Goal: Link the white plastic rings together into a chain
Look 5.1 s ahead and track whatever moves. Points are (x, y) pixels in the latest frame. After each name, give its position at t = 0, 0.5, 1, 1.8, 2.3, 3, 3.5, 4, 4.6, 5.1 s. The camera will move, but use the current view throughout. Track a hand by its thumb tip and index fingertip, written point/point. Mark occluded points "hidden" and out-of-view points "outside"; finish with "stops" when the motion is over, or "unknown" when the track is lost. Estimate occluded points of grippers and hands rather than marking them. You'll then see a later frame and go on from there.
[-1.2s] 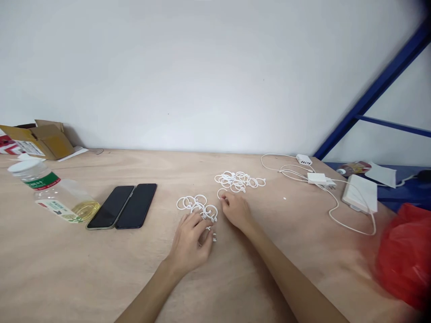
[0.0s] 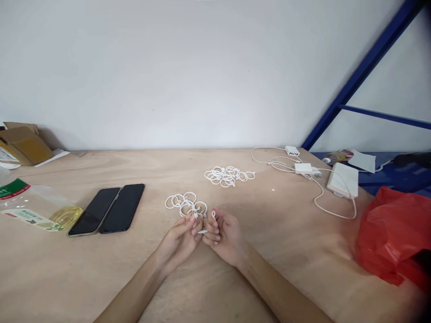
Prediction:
white plastic ring: (204, 224) (194, 231) hidden hidden hidden hidden hidden hidden hidden hidden
white plastic ring: (225, 183) (225, 183) (222, 197) (213, 224) (210, 224) (196, 226) hidden hidden hidden hidden
white plastic ring: hidden hidden (234, 184) (234, 184) (234, 184) (233, 193) (210, 224) (211, 226) (197, 225) hidden
left hand: (200, 216)/(193, 229) (199, 229)/(205, 227) (199, 222)/(204, 220) (210, 213)/(206, 225) (207, 216)/(204, 229) (206, 221)/(211, 220) (213, 219)/(216, 218) (207, 213)/(202, 227) (201, 221)/(208, 220) (199, 223)/(206, 215)
right hand: (210, 210)/(215, 227) (226, 193)/(224, 184) (221, 201)/(220, 204) (212, 213)/(211, 218) (215, 208)/(216, 220) (232, 196)/(230, 195) (211, 221)/(212, 220) (216, 219)/(221, 228) (220, 195)/(216, 189) (215, 186)/(212, 185)

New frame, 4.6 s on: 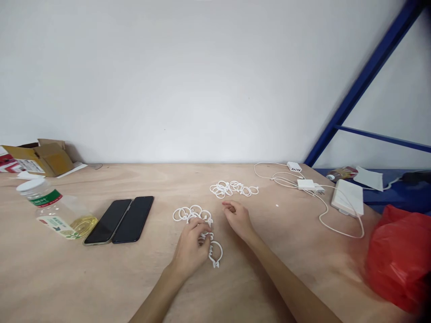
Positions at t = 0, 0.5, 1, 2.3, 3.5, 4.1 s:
white plastic ring: (220, 195) (219, 196) (218, 226) (204, 235) hidden hidden
white plastic ring: hidden hidden (232, 197) (231, 196) (216, 233) (203, 235)
left hand: (208, 234)/(214, 234) (205, 237)/(212, 229) (215, 228)/(217, 227) (208, 234)/(213, 227) (210, 226)/(205, 237) (208, 234)/(214, 231)
right hand: (226, 209)/(221, 203) (220, 200)/(217, 199) (221, 229)/(221, 231) (233, 200)/(231, 199) (223, 226)/(228, 240) (230, 199)/(229, 198)

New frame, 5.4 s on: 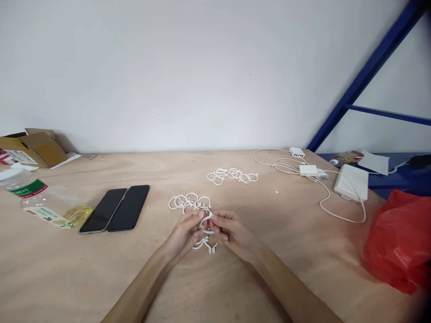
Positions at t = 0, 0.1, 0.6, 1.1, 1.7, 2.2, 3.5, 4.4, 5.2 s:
white plastic ring: (208, 223) (208, 223) (210, 217) (219, 220) hidden hidden hidden hidden hidden
white plastic ring: (218, 180) (218, 180) (218, 180) (217, 181) (205, 212) (205, 219) hidden hidden hidden
white plastic ring: (211, 176) (211, 176) (211, 176) (211, 176) (211, 176) (211, 176) (200, 202) (204, 215) (195, 220)
left hand: (207, 213)/(205, 225) (208, 215)/(205, 225) (203, 212)/(201, 220) (202, 215)/(203, 210) (203, 208)/(205, 215) (202, 211)/(198, 221) (194, 202)/(200, 199) (199, 209)/(195, 217) (201, 219)/(205, 215)
right hand: (211, 216)/(214, 228) (211, 217)/(213, 228) (216, 204)/(213, 212) (219, 187)/(218, 185) (204, 213)/(209, 211) (211, 210)/(213, 222) (207, 199)/(205, 210) (212, 209)/(216, 220) (220, 171)/(220, 171)

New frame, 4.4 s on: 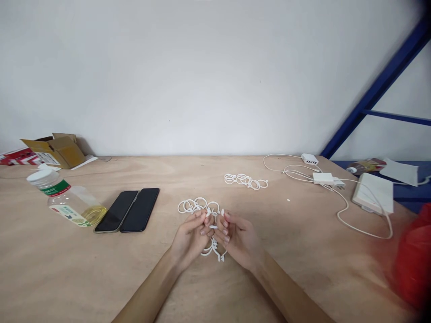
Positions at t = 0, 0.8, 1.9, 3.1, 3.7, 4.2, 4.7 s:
white plastic ring: (215, 221) (204, 225) hidden hidden hidden hidden hidden
white plastic ring: (229, 180) (228, 177) (217, 227) (203, 222) hidden hidden hidden
white plastic ring: hidden hidden hidden (225, 186) (214, 227) (214, 222) (211, 227)
left hand: (209, 215)/(205, 222) (210, 224)/(215, 220) (215, 216)/(211, 228) (210, 217)/(214, 217) (215, 216)/(213, 229) (210, 215)/(208, 227) (214, 227)/(219, 224)
right hand: (222, 215)/(227, 227) (229, 176)/(229, 176) (218, 222)/(222, 230) (227, 187)/(225, 190) (215, 221)/(215, 223) (222, 218)/(222, 219) (242, 185)/(238, 184)

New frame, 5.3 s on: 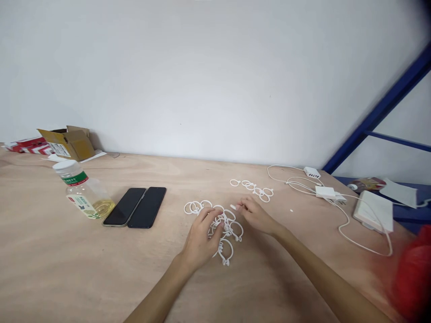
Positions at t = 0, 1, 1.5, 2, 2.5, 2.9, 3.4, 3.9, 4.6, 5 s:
white plastic ring: (236, 207) (232, 238) (232, 224) (219, 231) hidden hidden hidden hidden hidden hidden
white plastic ring: (265, 197) (265, 197) (265, 197) (266, 197) (251, 215) (232, 222) (230, 232) (218, 226) hidden hidden
white plastic ring: hidden hidden hidden hidden (260, 191) (260, 191) (260, 191) (260, 191) (245, 206) (228, 227)
left hand: (223, 224)/(227, 214) (230, 221)/(229, 230) (226, 219)/(218, 230) (223, 229)/(226, 228) (221, 221)/(224, 219) (225, 217)/(229, 229) (226, 220)/(218, 236) (224, 225)/(225, 226) (223, 223)/(227, 212) (227, 219)/(224, 232)
right hand: (235, 204)/(238, 212) (234, 218)/(233, 222) (239, 223)/(242, 219) (260, 205)/(263, 197) (250, 206)/(253, 218) (237, 218)/(236, 223) (239, 223)/(241, 239) (258, 205)/(256, 204) (246, 205)/(244, 212) (229, 219)/(233, 231)

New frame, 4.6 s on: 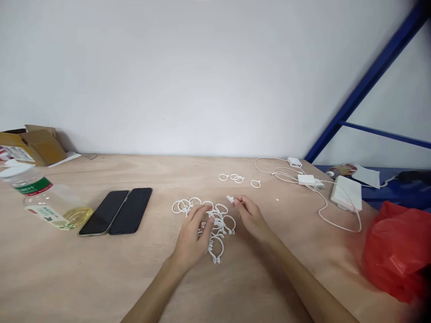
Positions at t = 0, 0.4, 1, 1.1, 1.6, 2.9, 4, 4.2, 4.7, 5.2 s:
white plastic ring: (232, 200) (216, 223) (209, 224) hidden hidden hidden hidden hidden hidden hidden
white plastic ring: (255, 184) (255, 184) (255, 184) (256, 184) (223, 204) (218, 222) (204, 226) hidden hidden hidden
white plastic ring: (239, 179) (239, 179) (239, 179) (239, 179) (239, 179) (239, 179) (233, 185) (226, 201) (212, 219) (218, 224)
left hand: (211, 219)/(215, 208) (214, 216)/(212, 229) (214, 224)/(217, 225) (214, 226)/(219, 224) (210, 216)/(214, 211) (213, 216)/(209, 229) (210, 223)/(217, 217) (214, 220)/(214, 210) (215, 220)/(211, 229) (213, 217)/(207, 234)
right hand: (234, 199)/(232, 206) (216, 215)/(221, 227) (244, 190)/(243, 186) (250, 188)/(249, 184) (230, 198)/(225, 211) (223, 214)/(226, 229) (235, 185)/(230, 186) (225, 199)/(223, 206) (217, 216)/(216, 222) (222, 214)/(227, 229)

